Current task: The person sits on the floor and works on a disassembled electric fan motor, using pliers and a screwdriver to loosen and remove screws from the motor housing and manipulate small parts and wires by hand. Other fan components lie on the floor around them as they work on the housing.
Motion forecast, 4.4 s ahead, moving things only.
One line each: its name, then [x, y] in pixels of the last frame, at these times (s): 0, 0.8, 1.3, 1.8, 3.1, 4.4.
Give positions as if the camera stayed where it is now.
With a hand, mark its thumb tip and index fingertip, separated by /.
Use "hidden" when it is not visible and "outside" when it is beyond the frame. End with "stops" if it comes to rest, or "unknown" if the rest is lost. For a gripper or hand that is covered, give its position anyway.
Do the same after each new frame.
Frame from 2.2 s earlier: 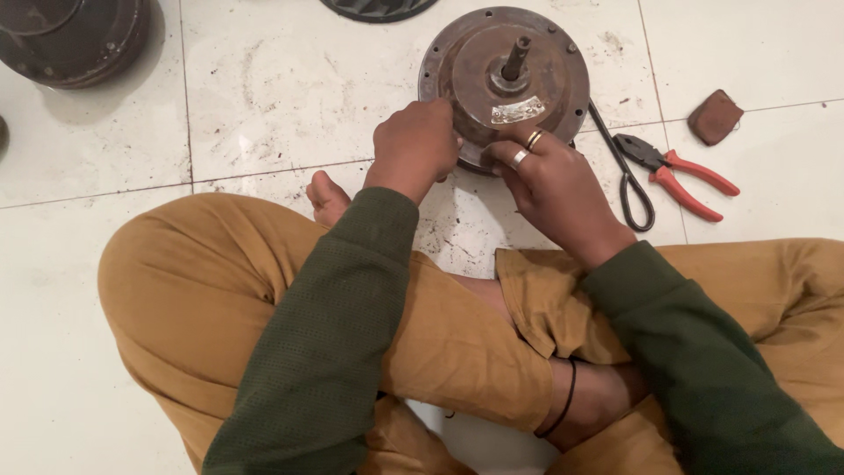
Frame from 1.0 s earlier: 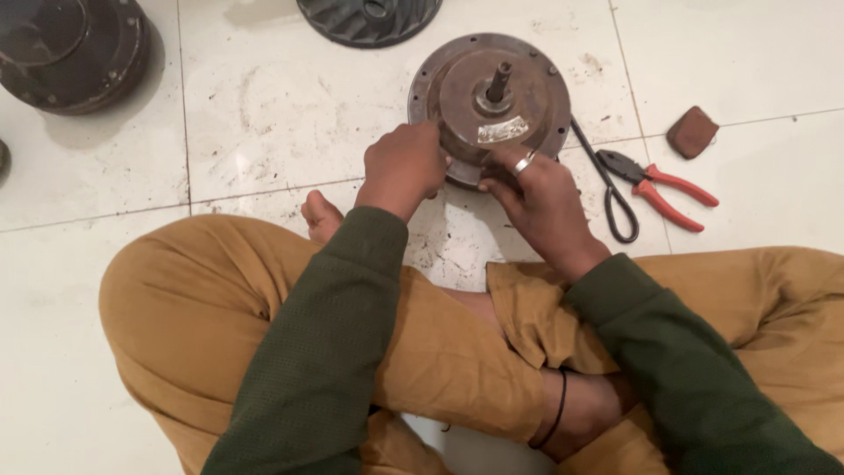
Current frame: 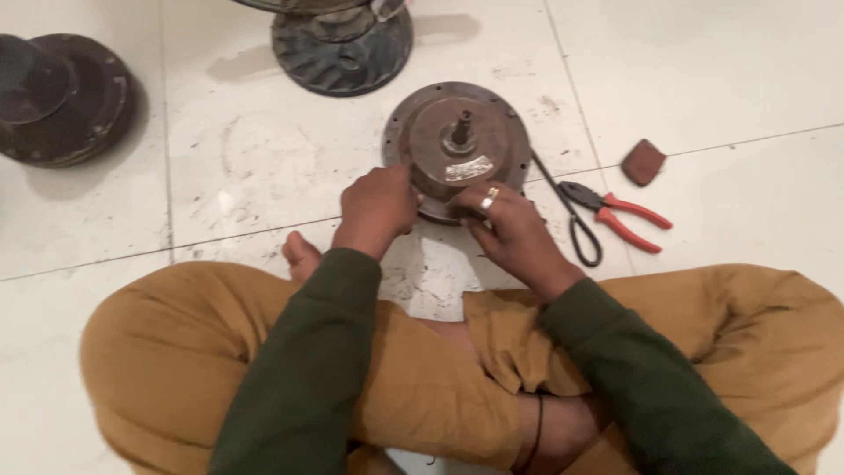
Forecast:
right hand: [463, 224]/[458, 205] [458, 218]/[458, 190] [454, 222]/[479, 188] [469, 223]/[456, 208] [461, 222]/[458, 198] [466, 221]/[462, 209]

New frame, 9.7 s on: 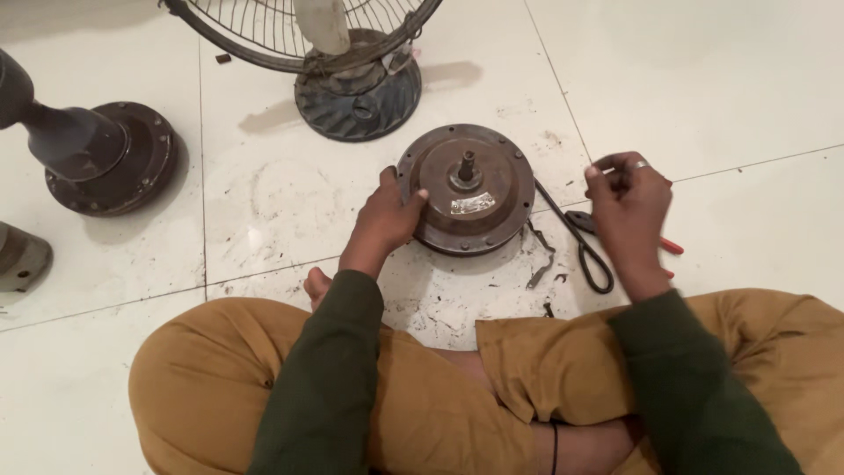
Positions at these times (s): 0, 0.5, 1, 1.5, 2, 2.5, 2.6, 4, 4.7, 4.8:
round brown motor housing with shaft: [466, 189] [469, 193] [474, 195] [482, 199] [486, 197] [487, 201] [486, 203] stops
small dark screw: [561, 277] [560, 281] [537, 270] [500, 251] [502, 254] [574, 185] [564, 189] [496, 263] stops
left hand: [422, 188]/[390, 165] [420, 221]/[396, 205] [427, 197]/[411, 166] [451, 236]/[416, 210] [456, 234]/[419, 206] [441, 234]/[426, 222] [437, 239]/[434, 243] [442, 230]/[427, 225] stops
right hand: [585, 174]/[588, 176] [560, 293]/[571, 277] [540, 287]/[540, 279] [501, 252]/[500, 238] [507, 255]/[506, 244] [589, 186]/[585, 178] [579, 191]/[575, 182] [501, 270]/[496, 258] [499, 273]/[501, 258] [500, 272]/[497, 251]

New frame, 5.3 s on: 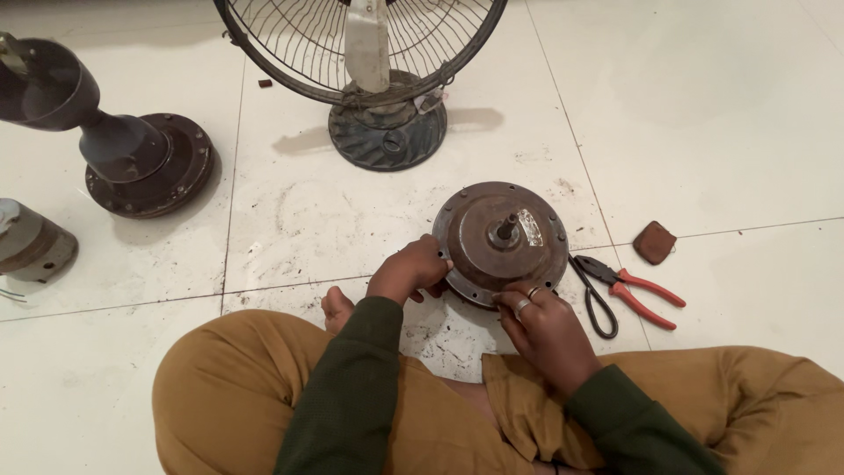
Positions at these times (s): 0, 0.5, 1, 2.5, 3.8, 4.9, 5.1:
right hand: [502, 313]/[501, 298] [494, 312]/[497, 301] [500, 305]/[501, 294] [498, 311]/[496, 276] [492, 307]/[499, 270] [495, 305]/[487, 282] [488, 307]/[488, 283]

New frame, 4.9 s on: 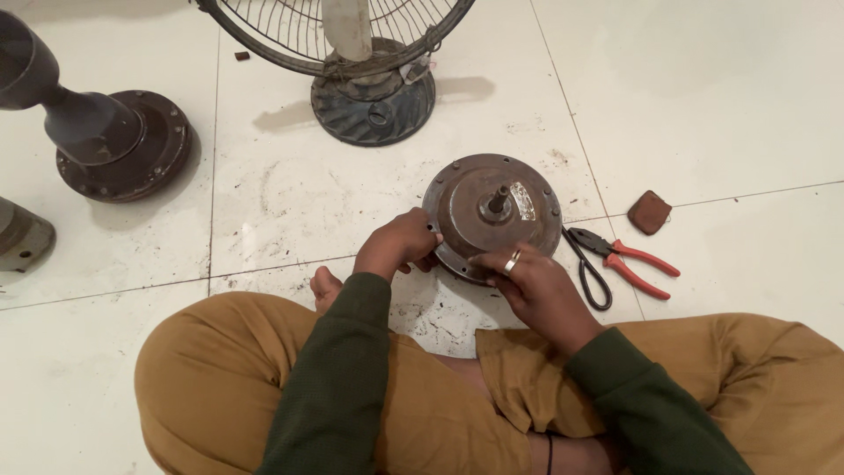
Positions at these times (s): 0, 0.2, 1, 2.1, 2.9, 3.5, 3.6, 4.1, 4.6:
right hand: [489, 281]/[481, 258] [482, 283]/[481, 259] [482, 283]/[476, 229] [480, 282]/[479, 239] [481, 288]/[481, 236] [482, 282]/[478, 251] [481, 282]/[481, 250] [485, 284]/[482, 254] [483, 281]/[479, 248]

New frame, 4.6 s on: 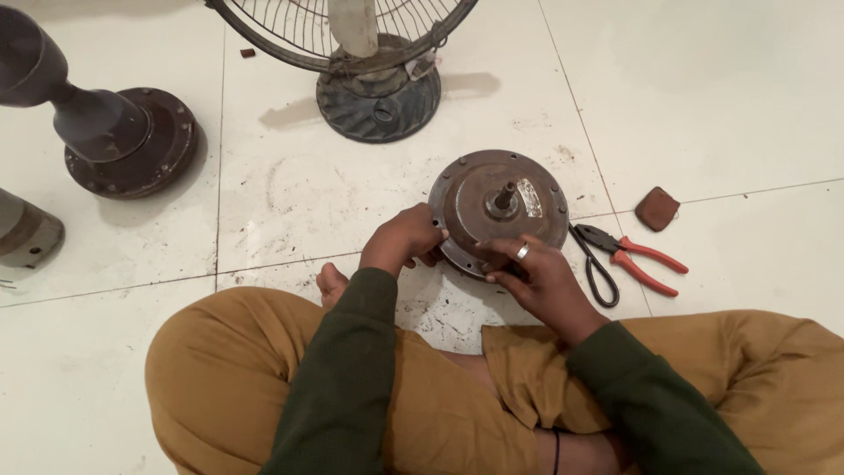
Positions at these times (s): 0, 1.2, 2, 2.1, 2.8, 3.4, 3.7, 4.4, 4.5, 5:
right hand: [488, 278]/[484, 245] [492, 283]/[500, 237] [501, 277]/[505, 252] [497, 278]/[511, 251] [496, 274]/[512, 241] [496, 277]/[502, 242] [499, 280]/[498, 240] [498, 278]/[488, 247] [498, 276]/[489, 244] [491, 278]/[490, 240]

